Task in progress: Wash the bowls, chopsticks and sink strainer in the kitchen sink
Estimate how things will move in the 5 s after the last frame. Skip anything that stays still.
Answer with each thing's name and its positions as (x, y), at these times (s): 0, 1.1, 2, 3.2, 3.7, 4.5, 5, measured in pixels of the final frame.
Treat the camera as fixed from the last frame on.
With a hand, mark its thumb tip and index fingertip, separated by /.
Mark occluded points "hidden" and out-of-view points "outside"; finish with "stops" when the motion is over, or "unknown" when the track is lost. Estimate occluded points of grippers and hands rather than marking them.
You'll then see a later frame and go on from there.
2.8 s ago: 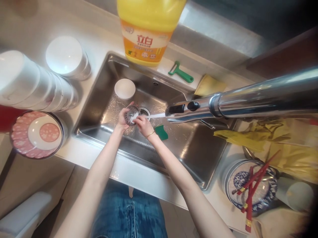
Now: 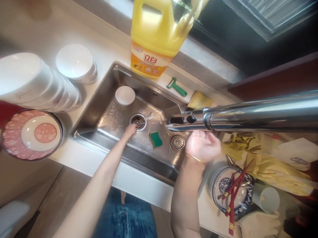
perforated metal strainer basket: (139, 122) (138, 122) (148, 137) (147, 135) (155, 139) (167, 148) (200, 151)
left hand: (136, 129)/(139, 128) (123, 119)/(125, 117) unknown

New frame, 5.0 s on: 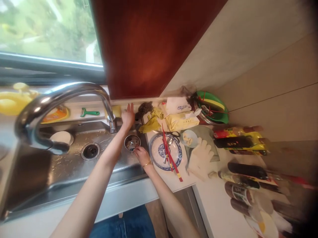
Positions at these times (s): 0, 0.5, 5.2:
perforated metal strainer basket: (132, 143) (130, 149) outside
crumpled white tissue: hidden (130, 137) outside
left hand: (132, 114)/(132, 107) (131, 133)/(129, 136) outside
right hand: (134, 151)/(132, 151) (132, 157)/(130, 159) outside

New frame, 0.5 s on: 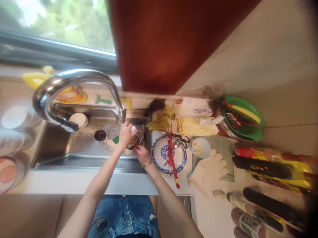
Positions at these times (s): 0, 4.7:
perforated metal strainer basket: (133, 141) outside
crumpled white tissue: (134, 130) outside
left hand: (135, 126)/(133, 128) outside
right hand: (133, 149)/(131, 150) outside

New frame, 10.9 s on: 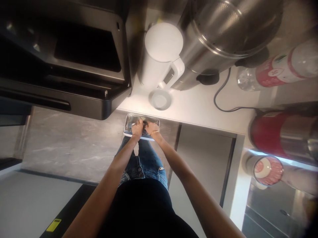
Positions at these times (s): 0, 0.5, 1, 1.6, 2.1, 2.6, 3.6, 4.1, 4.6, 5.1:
perforated metal strainer basket: (145, 127) (151, 130) (147, 136) (166, 154) (228, 204) outside (290, 227) (281, 219) (296, 223) (289, 229)
crumpled white tissue: (141, 120) (137, 121) (134, 120) hidden hidden hidden hidden hidden hidden hidden
left hand: (141, 123)/(141, 123) (136, 123)/(135, 121) (151, 127)/(152, 127) (142, 125)/(142, 118) (234, 207)/(226, 192) outside (285, 228)/(286, 227) (274, 221)/(278, 221) (290, 218)/(292, 212) (294, 224)/(288, 221)
right hand: (147, 125)/(147, 125) (157, 128)/(154, 124) (153, 134)/(149, 132) (172, 158)/(171, 149) (240, 217)/(231, 200) outside outside (291, 225)/(286, 225) (315, 233)/(305, 226) (289, 232)/(291, 233)

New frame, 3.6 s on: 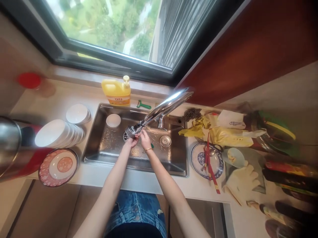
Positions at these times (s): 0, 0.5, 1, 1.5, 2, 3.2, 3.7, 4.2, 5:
left hand: (137, 133)/(138, 130) (133, 139)/(132, 137) (125, 134)/(122, 128) (131, 129)/(133, 127) (126, 128)/(130, 127) (129, 135)/(126, 133) stops
right hand: (141, 134)/(140, 129) (132, 130)/(132, 134) (129, 124)/(129, 124) (136, 134)/(137, 132) (134, 132)/(133, 132) (131, 134)/(130, 133) (133, 131)/(134, 132) stops

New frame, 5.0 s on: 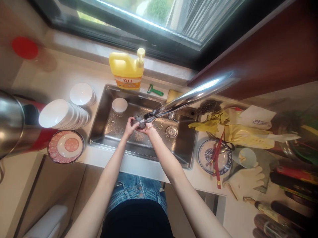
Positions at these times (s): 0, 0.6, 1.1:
left hand: (138, 123)/(134, 120) (137, 123)/(134, 120) (139, 129)/(141, 127)

